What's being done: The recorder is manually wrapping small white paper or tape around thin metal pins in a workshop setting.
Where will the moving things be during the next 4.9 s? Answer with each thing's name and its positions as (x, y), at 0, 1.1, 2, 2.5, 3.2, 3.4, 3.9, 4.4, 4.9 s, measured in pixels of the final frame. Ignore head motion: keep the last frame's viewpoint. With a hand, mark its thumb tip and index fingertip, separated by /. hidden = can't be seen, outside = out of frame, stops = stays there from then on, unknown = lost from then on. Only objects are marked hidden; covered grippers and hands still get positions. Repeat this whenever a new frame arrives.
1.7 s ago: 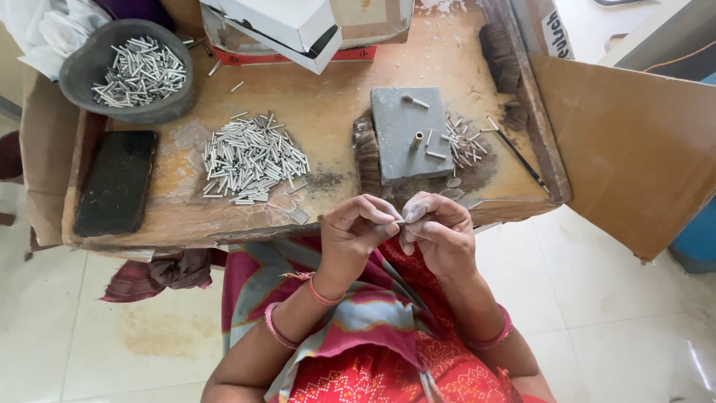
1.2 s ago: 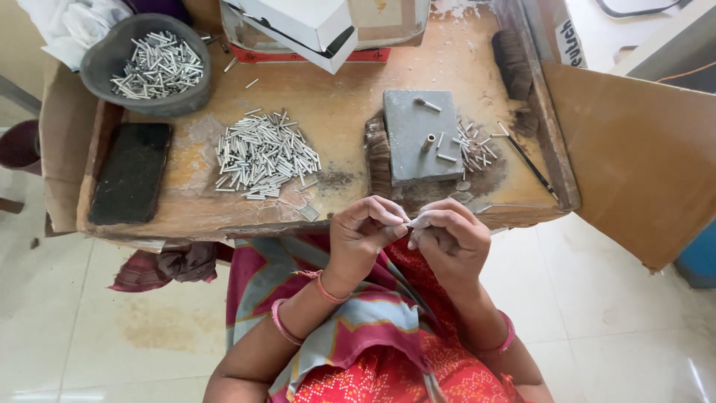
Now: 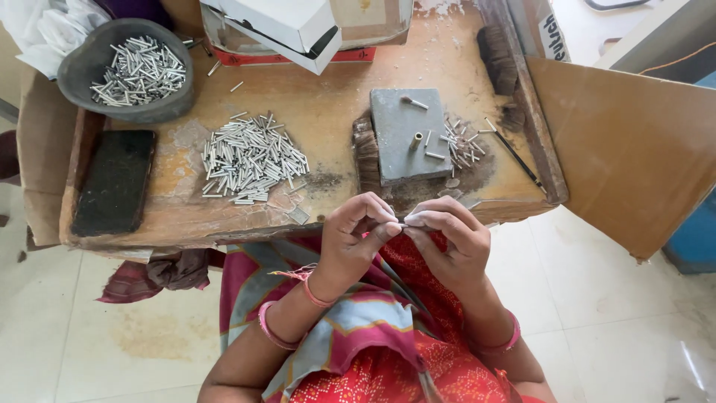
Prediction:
small white pin: (402, 225) hidden hidden hidden (385, 203) (383, 211) hidden hidden hidden
left hand: (398, 227)/(390, 226) (400, 177)/(359, 119) (355, 150)/(352, 143) (363, 172)/(361, 164) (372, 200)/(370, 197) (381, 218)/(379, 216) (297, 196)/(306, 179) (372, 218)/(378, 209) (379, 244)/(384, 220)
right hand: (409, 228)/(415, 218) (443, 164)/(447, 160) (372, 170)/(371, 162) (378, 161)/(380, 151) (384, 246)/(387, 238) (384, 223)/(391, 207) (402, 213)/(400, 209) (402, 216)/(397, 211) (405, 227)/(400, 224)

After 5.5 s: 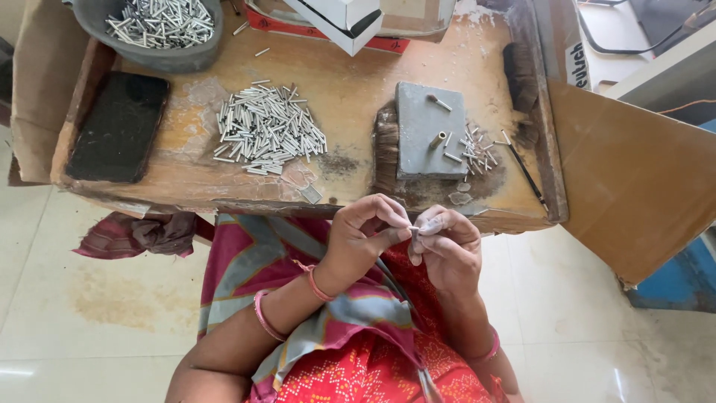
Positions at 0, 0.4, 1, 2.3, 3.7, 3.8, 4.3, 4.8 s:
small white pin: (413, 228) (415, 233) (410, 231) (426, 240) hidden hidden hidden hidden
left hand: (407, 236)/(401, 229) (410, 238)/(402, 233) (405, 234)/(397, 228) (423, 241)/(413, 241) (409, 112)/(396, 104) (406, 107)/(402, 100) (378, 112)/(394, 104) (379, 168)/(386, 153)
right hand: (430, 238)/(431, 231) (432, 236)/(429, 229) (417, 236)/(425, 209) (429, 243)/(437, 239) (390, 196)/(396, 180) (389, 189)/(390, 175) (397, 172)/(399, 160) (395, 169)/(397, 161)

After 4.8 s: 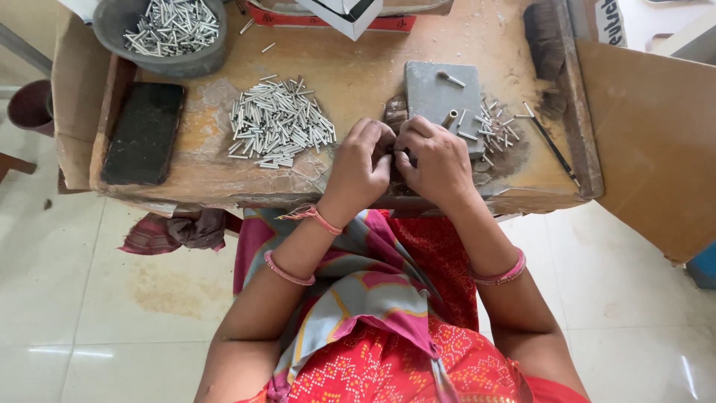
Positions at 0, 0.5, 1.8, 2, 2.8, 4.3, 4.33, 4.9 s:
left hand: (382, 155)/(387, 140) (389, 160)/(390, 149) (322, 148)/(333, 136) (320, 138)/(328, 133) (410, 208)/(419, 197) (412, 211)/(403, 208) (412, 212)/(403, 207) (413, 219)/(403, 214)
right hand: (399, 155)/(400, 147) (418, 156)/(416, 148) (416, 207)/(416, 200) (412, 208)/(414, 201) (434, 199)/(427, 200) (429, 213)/(434, 209) (430, 214)/(435, 210) (437, 219)/(436, 210)

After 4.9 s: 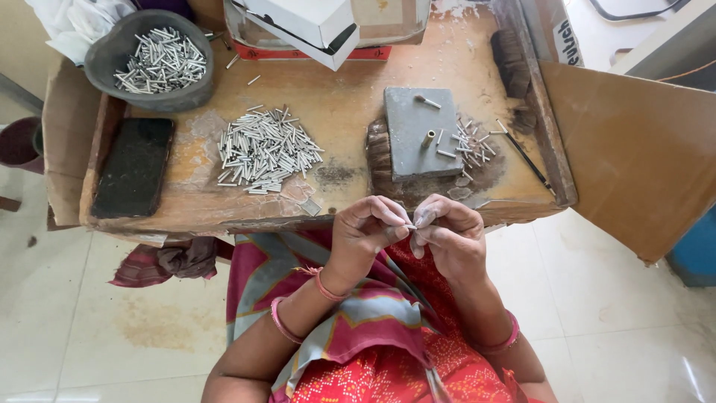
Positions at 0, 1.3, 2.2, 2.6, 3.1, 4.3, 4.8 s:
left hand: (405, 232)/(396, 228) (410, 230)/(402, 231) (417, 239)/(403, 238) (416, 227)/(404, 230) (415, 204)/(390, 151) (376, 164)/(377, 157) (397, 200)/(406, 195)
right hand: (429, 231)/(426, 222) (423, 231)/(429, 227) (424, 240)/(431, 234) (424, 227)/(427, 223) (475, 154)/(485, 151) (390, 156)/(393, 149) (415, 197)/(413, 198)

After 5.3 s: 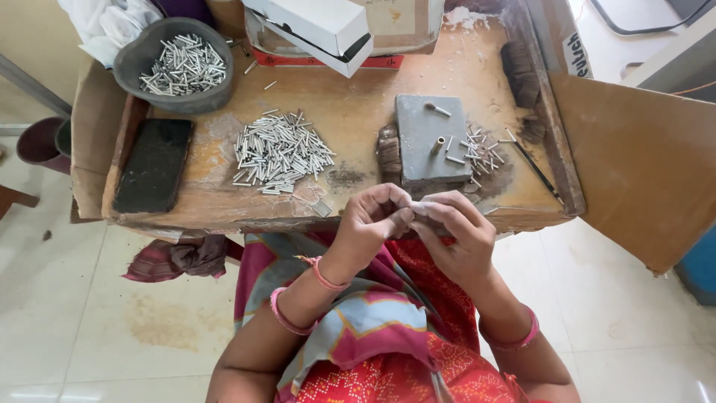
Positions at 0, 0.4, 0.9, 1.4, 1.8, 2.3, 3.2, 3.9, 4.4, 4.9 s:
small white pin: hidden hidden hidden hidden hidden (419, 218) (423, 221) (425, 229) (426, 229) (432, 234)
left hand: (411, 212)/(407, 213) (355, 172)/(357, 166) (350, 166)/(358, 152) (419, 212)/(421, 200) (413, 233)/(418, 217) (415, 226)/(415, 225) (418, 226)/(411, 222) (420, 230)/(414, 230) (424, 233)/(417, 231) (425, 231)/(417, 237)
right hand: (415, 220)/(421, 206) (420, 220)/(421, 213) (421, 215)/(422, 210) (440, 204)/(433, 204) (433, 223)/(429, 215) (445, 236)/(445, 228) (434, 230)/(434, 223) (436, 232)/(439, 224) (436, 233)/(438, 223) (441, 237)/(445, 229)

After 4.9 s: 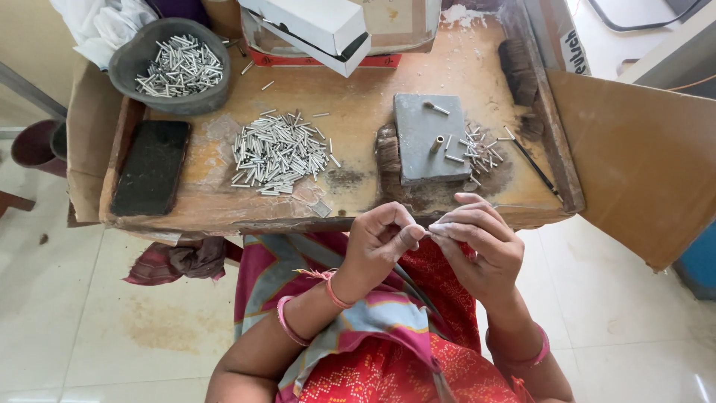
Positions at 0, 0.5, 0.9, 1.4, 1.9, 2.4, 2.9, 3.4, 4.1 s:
small white pin: (427, 232) (430, 225) hidden hidden hidden hidden (403, 197) (411, 196) hidden
left hand: (420, 229)/(413, 235) (428, 229)/(418, 228) (421, 198)/(410, 205) (410, 166)/(390, 133) (380, 181)/(384, 148) (386, 171)/(386, 162) (405, 208)/(414, 189) (410, 201)/(404, 204) (342, 168)/(349, 159)
right hand: (436, 235)/(441, 227) (437, 225)/(441, 222) (426, 199)/(428, 194) (455, 158)/(457, 153) (397, 171)/(396, 161) (394, 167)/(396, 160) (417, 199)/(413, 199) (418, 210)/(424, 196) (410, 218)/(414, 212)

